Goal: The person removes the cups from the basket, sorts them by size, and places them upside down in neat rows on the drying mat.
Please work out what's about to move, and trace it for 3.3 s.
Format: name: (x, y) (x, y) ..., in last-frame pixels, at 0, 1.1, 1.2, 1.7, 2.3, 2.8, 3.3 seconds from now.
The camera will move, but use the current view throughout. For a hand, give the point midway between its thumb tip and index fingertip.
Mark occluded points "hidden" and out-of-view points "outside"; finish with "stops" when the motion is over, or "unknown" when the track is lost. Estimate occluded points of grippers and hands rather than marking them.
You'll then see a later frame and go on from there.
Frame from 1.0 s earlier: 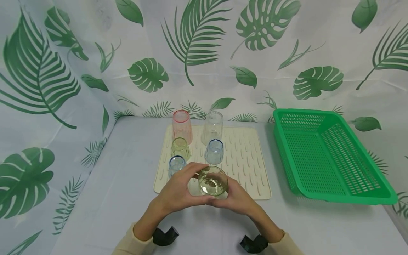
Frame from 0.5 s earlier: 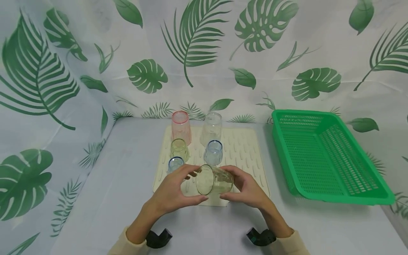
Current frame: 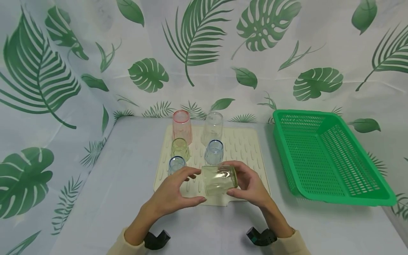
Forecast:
yellow-green translucent cup: (219, 180) (222, 166) (221, 167) (216, 169) stops
left hand: (210, 185) (176, 182) (175, 182) (171, 181) stops
right hand: (231, 176) (232, 161) (230, 161) (224, 163) stops

